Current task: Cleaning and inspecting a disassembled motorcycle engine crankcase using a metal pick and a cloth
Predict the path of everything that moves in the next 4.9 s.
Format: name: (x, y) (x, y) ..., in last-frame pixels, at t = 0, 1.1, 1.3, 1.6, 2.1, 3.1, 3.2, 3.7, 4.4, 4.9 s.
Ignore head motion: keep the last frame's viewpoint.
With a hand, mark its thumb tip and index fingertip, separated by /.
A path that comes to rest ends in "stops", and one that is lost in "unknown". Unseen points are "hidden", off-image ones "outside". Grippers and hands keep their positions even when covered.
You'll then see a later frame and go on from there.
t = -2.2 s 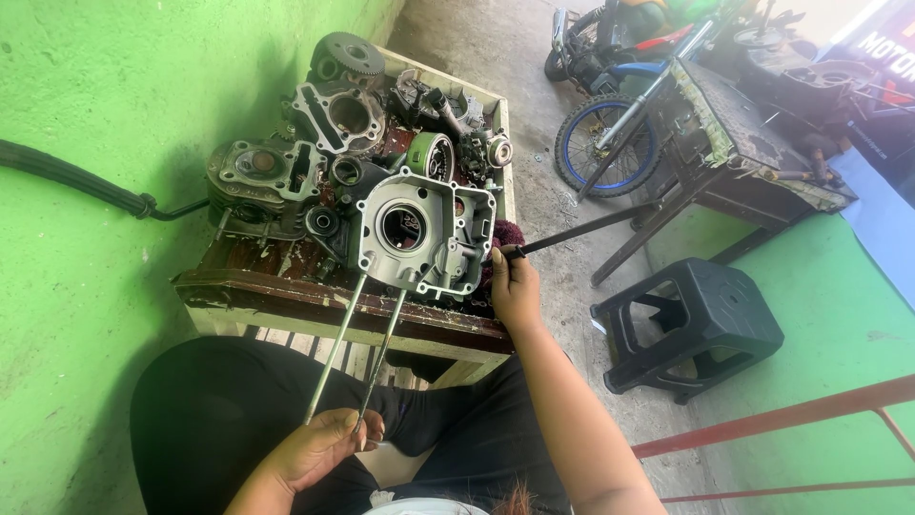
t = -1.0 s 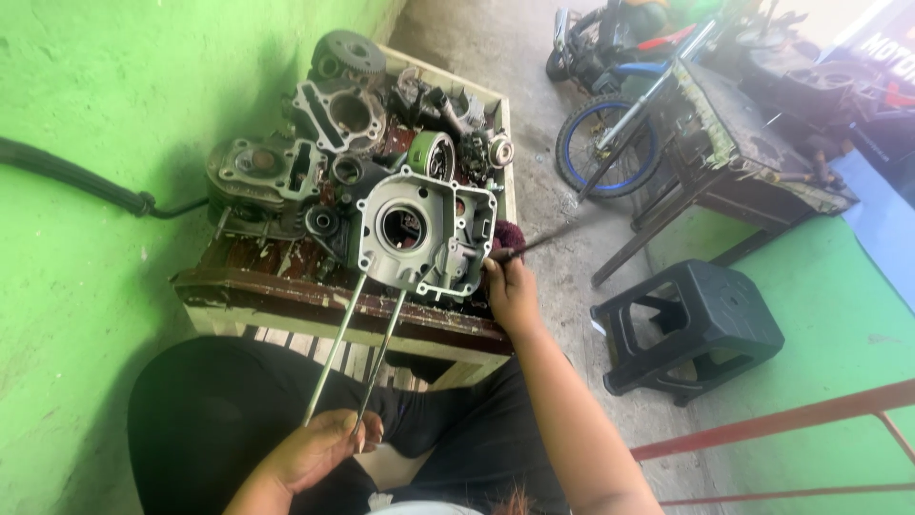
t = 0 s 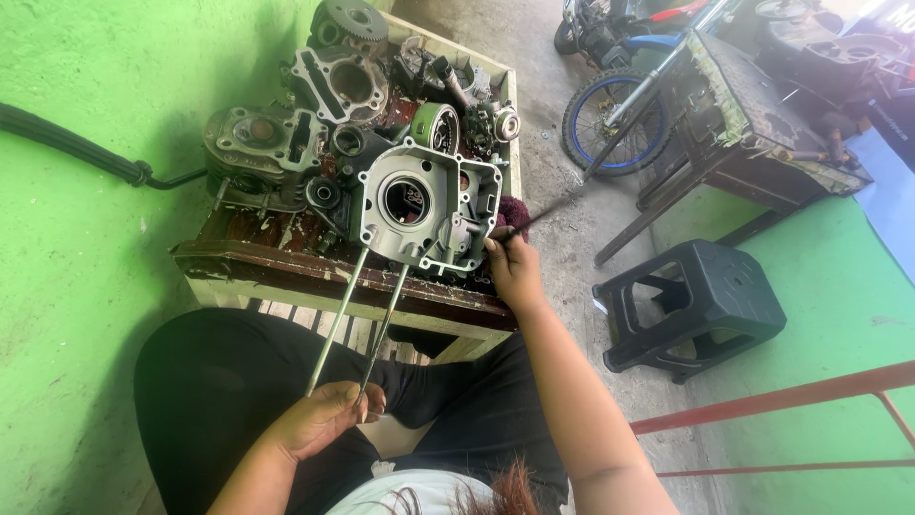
long flat metal scraper: (546, 213) (553, 186) (540, 173) (544, 181) (540, 176) (545, 177) (543, 177) (544, 176) (557, 227) (564, 191)

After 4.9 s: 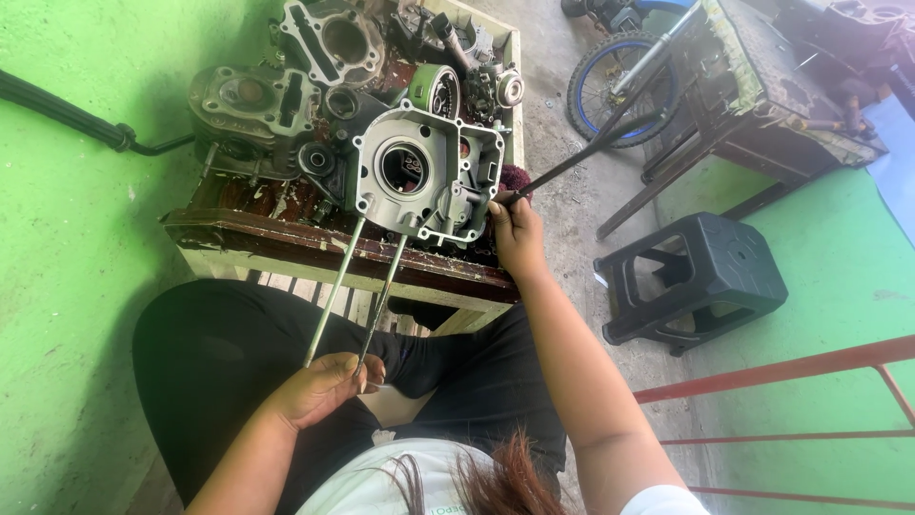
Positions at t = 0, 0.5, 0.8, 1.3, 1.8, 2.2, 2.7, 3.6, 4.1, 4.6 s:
long flat metal scraper: (575, 159) (549, 202) (553, 171) (598, 181) (596, 223) (593, 178) (569, 153) (586, 227) (593, 218) (540, 282)
right hand: (492, 205)/(492, 205) (492, 205)/(491, 202) (497, 197)/(496, 200) (514, 176)/(510, 178) (502, 187)/(506, 188) (511, 190)/(516, 191) (507, 186)/(510, 189) (552, 191)/(533, 188) (520, 204)/(518, 204) (495, 230)/(502, 221)

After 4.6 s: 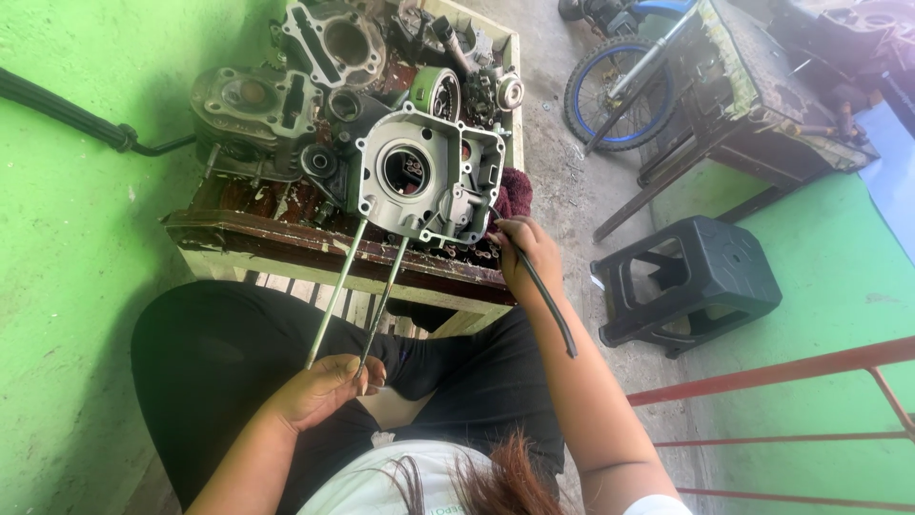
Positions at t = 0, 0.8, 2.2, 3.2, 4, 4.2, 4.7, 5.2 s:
long flat metal scraper: (539, 283) (504, 299) (530, 296) (514, 285) (509, 290) stops

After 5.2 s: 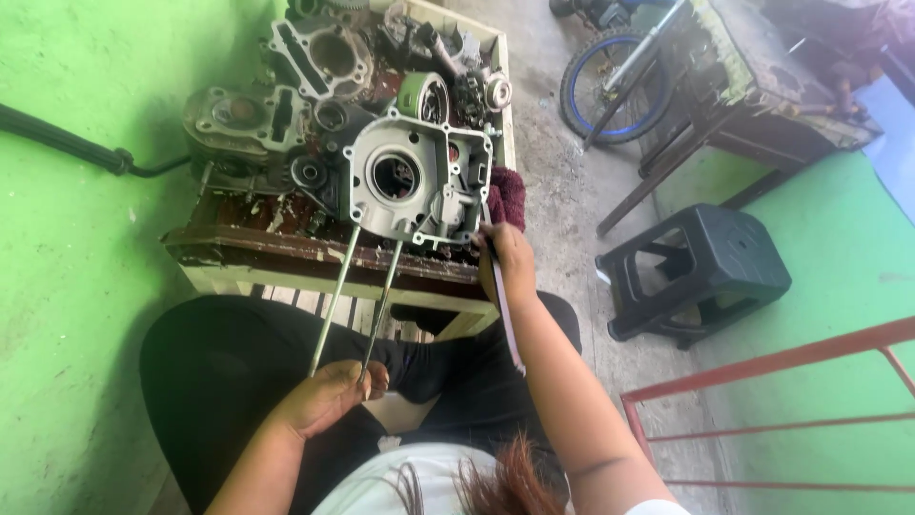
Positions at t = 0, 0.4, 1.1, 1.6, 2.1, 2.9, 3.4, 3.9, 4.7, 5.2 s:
long flat metal scraper: (500, 290) (500, 280) (514, 285) (512, 295) (527, 283) (522, 282) (513, 285) (503, 296) stops
right hand: (478, 230)/(486, 232) (480, 230)/(488, 225) (479, 228)/(488, 219) (478, 235)/(486, 227) (481, 234)/(489, 228) (481, 231)/(480, 223) (476, 229)/(475, 224) (473, 236)/(468, 229) stops

